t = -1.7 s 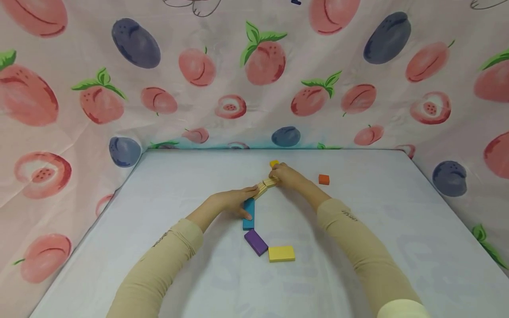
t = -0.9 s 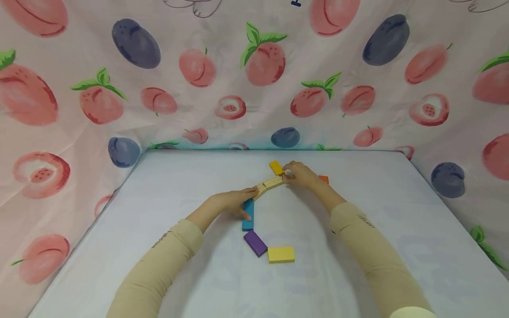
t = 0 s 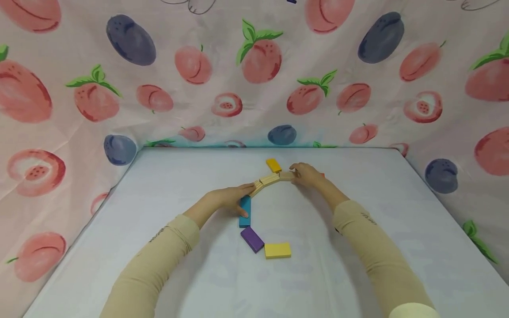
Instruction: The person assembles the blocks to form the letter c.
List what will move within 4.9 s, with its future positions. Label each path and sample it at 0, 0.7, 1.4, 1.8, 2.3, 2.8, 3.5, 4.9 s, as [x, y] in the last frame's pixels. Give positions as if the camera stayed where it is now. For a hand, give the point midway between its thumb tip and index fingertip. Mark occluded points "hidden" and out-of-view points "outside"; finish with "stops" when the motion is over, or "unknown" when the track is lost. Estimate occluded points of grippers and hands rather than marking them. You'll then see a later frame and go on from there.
golden yellow rectangular block: [274, 165] [274, 165] [273, 165] [272, 164] [271, 163] [272, 160] [272, 158] [294, 172]
right hand: [291, 174] [284, 167] [275, 165] [275, 167] [275, 167] [275, 164] [275, 162] [297, 175]

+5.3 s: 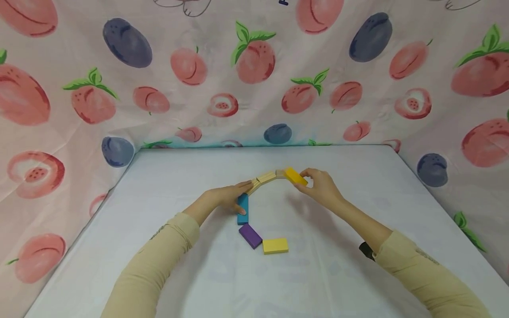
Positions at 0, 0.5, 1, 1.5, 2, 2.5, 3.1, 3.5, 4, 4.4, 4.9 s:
golden yellow rectangular block: [296, 178] [302, 193] [304, 202] [302, 211] [303, 216] [303, 224] [303, 232] [301, 234] [301, 238] [299, 241] [299, 242]
left hand: [252, 198] [251, 198] [250, 202] [257, 210] [266, 233] [274, 249] [277, 256] [278, 253] [277, 251] unknown
right hand: [298, 181] [305, 196] [308, 205] [307, 214] [306, 218] [306, 226] [306, 234] [304, 236] [306, 238] stops

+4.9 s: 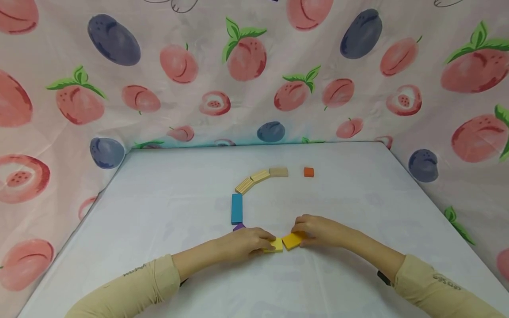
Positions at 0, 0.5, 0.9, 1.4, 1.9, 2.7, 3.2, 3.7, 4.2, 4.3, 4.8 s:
left hand: [270, 250] [271, 250] [271, 242] [270, 247] [270, 247] [283, 242] [290, 249] [291, 256] stops
right hand: [298, 240] [298, 242] [298, 243] [298, 242] [297, 241] [302, 212] [312, 191] [314, 173] [310, 170] stops

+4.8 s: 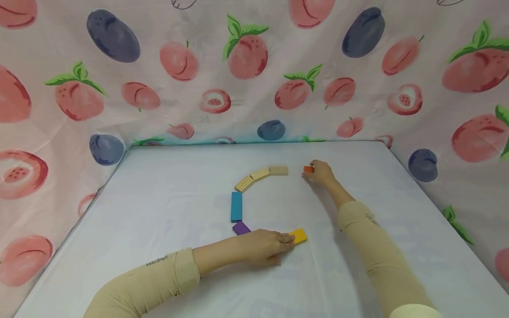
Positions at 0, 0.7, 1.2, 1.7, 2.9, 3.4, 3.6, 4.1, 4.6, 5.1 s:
small orange block: [309, 170] [310, 171] [311, 171] [313, 173] [317, 191] [323, 199] [322, 204] [319, 215] [313, 222] [309, 227]
right hand: [307, 169] [309, 169] [311, 168] [314, 170] [317, 191] [324, 195] [324, 200] [320, 209] [314, 216] [310, 222]

